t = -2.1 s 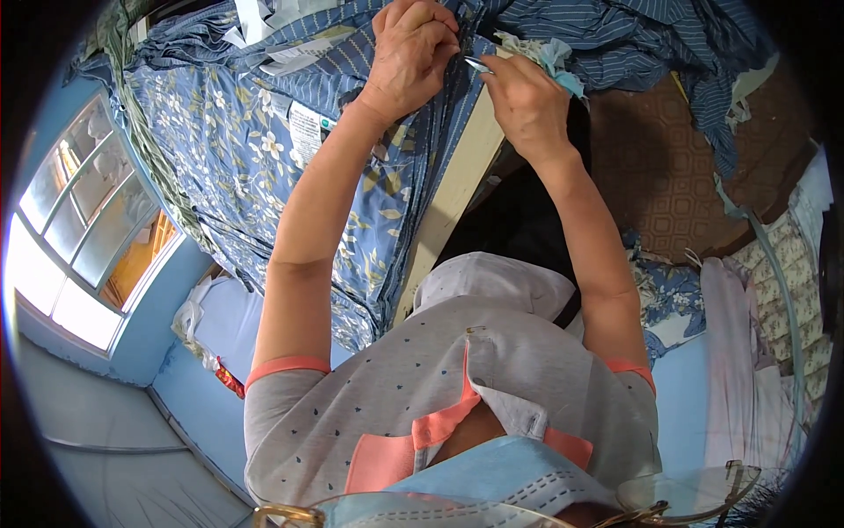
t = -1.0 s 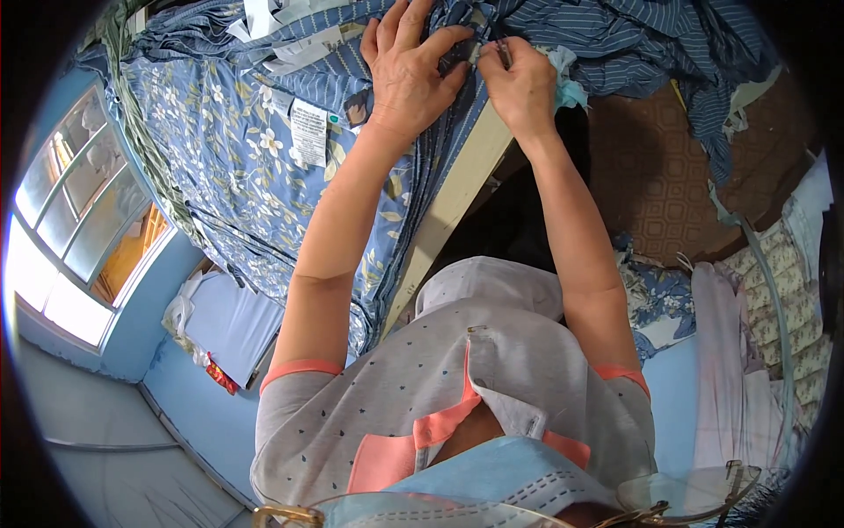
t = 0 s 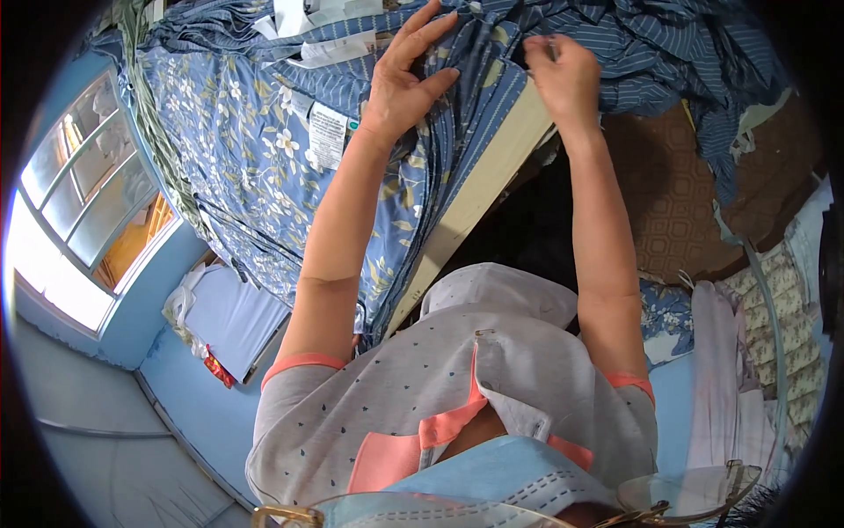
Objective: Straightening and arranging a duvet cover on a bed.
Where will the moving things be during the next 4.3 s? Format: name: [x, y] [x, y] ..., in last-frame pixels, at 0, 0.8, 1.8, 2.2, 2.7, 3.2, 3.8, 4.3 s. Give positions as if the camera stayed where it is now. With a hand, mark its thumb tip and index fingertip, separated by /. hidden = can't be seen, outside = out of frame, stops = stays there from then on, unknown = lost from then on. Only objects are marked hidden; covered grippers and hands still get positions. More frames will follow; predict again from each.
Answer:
small metal thread snips: [549, 50] [534, 32] [512, 25] [543, 25] [495, 34] [488, 32] [498, 32] [537, 17]
stack of blue floral duvet covers: [283, 161] [284, 167] [281, 145] stops
left hand: [446, 84]/[452, 27] [447, 74]/[437, 16] [467, 51]/[457, 28] [464, 35]/[456, 29] [466, 31]/[461, 32] [463, 31]/[459, 34] [461, 30]/[457, 32] [456, 31]/[451, 36]
right hand: [523, 48]/[526, 46] [501, 32]/[501, 21] [484, 24]/[488, 20] [510, 25]/[518, 28] [497, 44]/[499, 28] [492, 40]/[494, 26] [476, 39]/[490, 22] [508, 12]/[511, 22]

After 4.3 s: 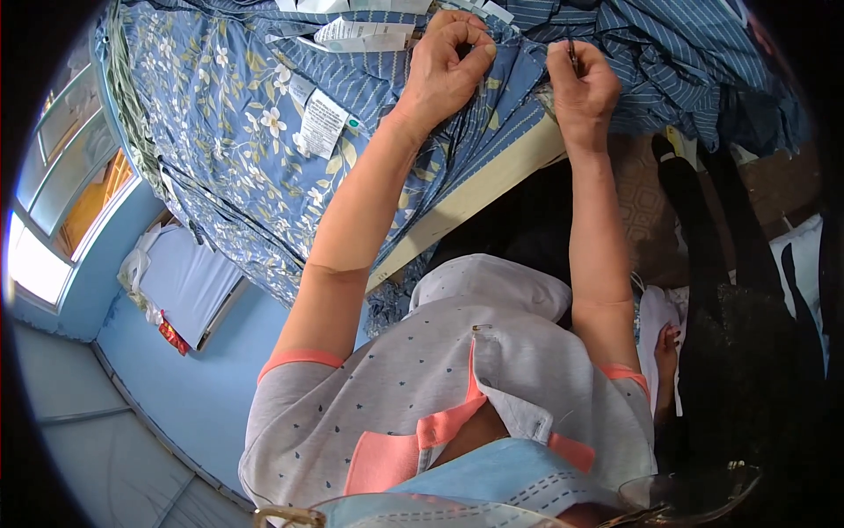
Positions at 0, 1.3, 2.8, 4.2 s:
small metal thread snips: [574, 58] [514, 52] [536, 73] [496, 58]
left hand: [488, 50]/[481, 53] [469, 53]/[463, 54] [481, 49]/[480, 46] [477, 51]/[474, 49]
right hand: [547, 46]/[545, 54] [495, 50]/[504, 46] [517, 71]/[523, 47] [503, 69]/[505, 53]

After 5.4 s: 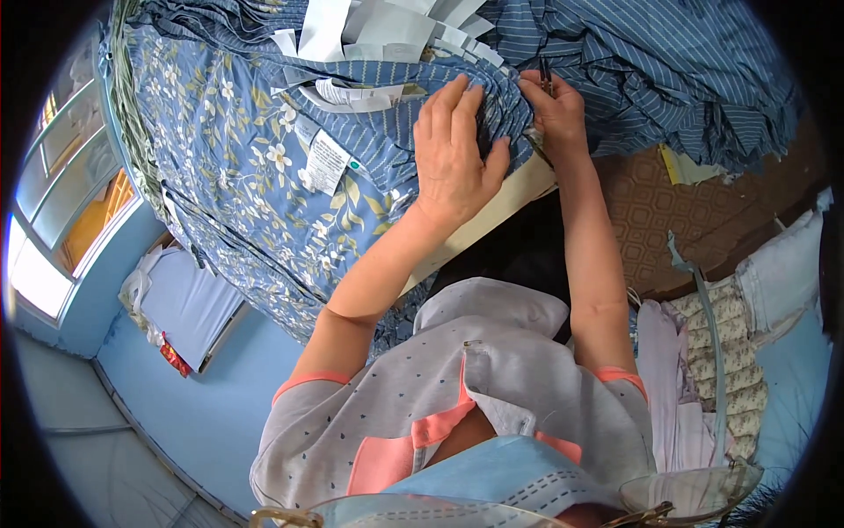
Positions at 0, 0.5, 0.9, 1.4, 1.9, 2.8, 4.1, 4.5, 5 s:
small metal thread snips: [546, 77] [484, 45] [503, 47] [496, 54] [489, 62] [482, 62] [581, 125] [586, 114] [528, 124]
left hand: [499, 141]/[482, 92] [499, 125]/[484, 90] [494, 118]/[481, 90] [455, 51]/[456, 49] [449, 53]/[456, 49] [448, 55]/[455, 49] [520, 226]/[523, 220] [538, 233]/[556, 214] [480, 145]/[473, 125]
right hand: [519, 77]/[520, 77] [474, 50]/[484, 47] [487, 51]/[500, 63] [499, 46]/[502, 42] [501, 72]/[504, 62] [490, 70]/[488, 63] [561, 121]/[559, 107] [562, 110]/[555, 108] [512, 122]/[520, 115]

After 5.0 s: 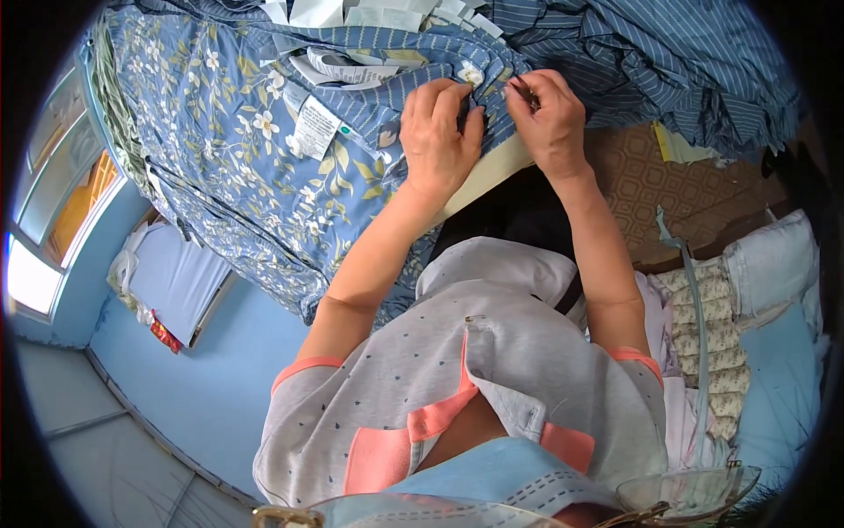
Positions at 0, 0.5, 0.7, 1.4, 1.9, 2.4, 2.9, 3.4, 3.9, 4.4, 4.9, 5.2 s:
small metal thread snips: [525, 92] [513, 100] [525, 89] [541, 102] [522, 114] [506, 114] [500, 106] [596, 118] [548, 78] [548, 68] [547, 54] [535, 51]
left hand: [475, 110]/[469, 91] [477, 105]/[468, 91] [478, 103]/[467, 90] [479, 98]/[474, 88] [478, 109]/[481, 104] [472, 103]/[468, 108] [471, 104]/[469, 108] [527, 205]/[543, 196] [494, 107]/[470, 76] [438, 91]/[418, 76] stops
right hand: [508, 89]/[517, 83] [500, 98]/[514, 88] [499, 96]/[517, 88] [517, 97]/[527, 102] [502, 116]/[515, 108] [500, 122]/[508, 101] [506, 117]/[511, 100] [582, 114]/[593, 105] [533, 75]/[534, 66] [521, 65]/[514, 55] [520, 61]/[511, 56] [507, 58]/[503, 59]

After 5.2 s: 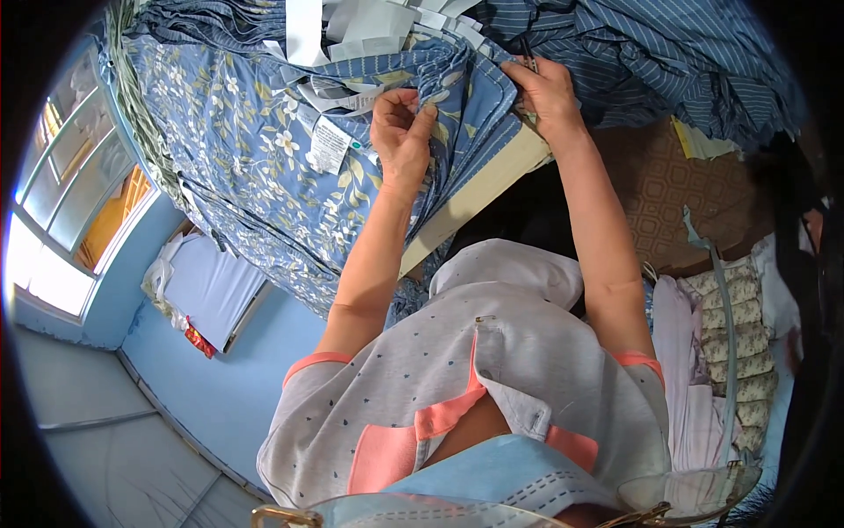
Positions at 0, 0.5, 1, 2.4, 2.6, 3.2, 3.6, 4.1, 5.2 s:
small metal thread snips: [527, 55] hidden hidden [489, 52] [553, 19] outside [615, 86] [661, 55] hidden
stack of blue floral duvet covers: [277, 161] [262, 152] [289, 164] [314, 165] [320, 164] [349, 161] [333, 126] stops
left hand: [434, 108]/[414, 95] [322, 127]/[330, 100] [357, 148]/[347, 136] [419, 130]/[362, 107] [330, 164]/[290, 171] [413, 19]/outside [404, 62]/[350, 63] [399, 70]/[347, 72] [413, 57]/[357, 56]
right hand: [500, 65]/[497, 67] [393, 147]/[388, 130] [492, 51]/[489, 53] [454, 66]/[453, 51] [513, 23]/[508, 26] outside [578, 68]/[575, 52] [676, 39]/[644, 31] unknown

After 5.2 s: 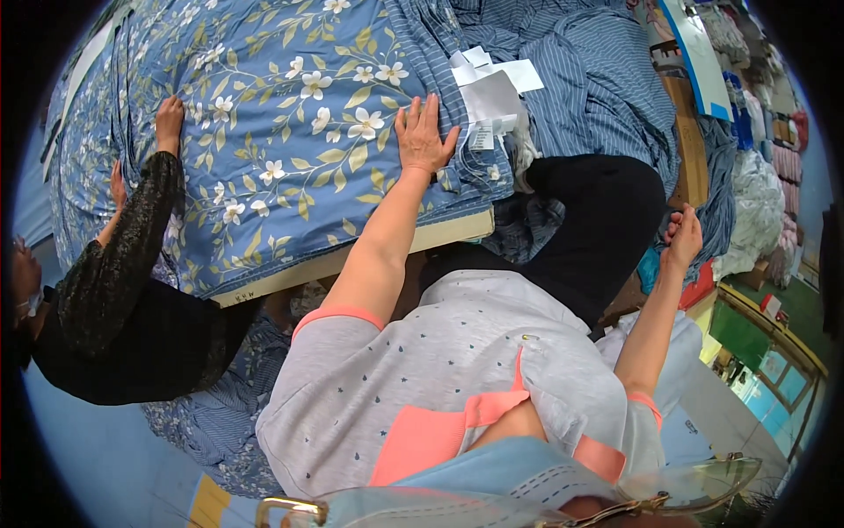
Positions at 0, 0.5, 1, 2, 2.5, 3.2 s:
stack of blue floral duvet covers: [257, 132] [257, 132] [257, 132] [257, 132] [257, 132] [260, 28]
left hand: [457, 130]/[433, 98] [457, 130]/[433, 98] [442, 136]/[414, 114] [385, 43]/[349, 45] [383, 36]/[352, 38] [395, 48]/[359, 42]
right hand: [689, 206]/[682, 202] [657, 129]/[650, 135] outside outside outside outside

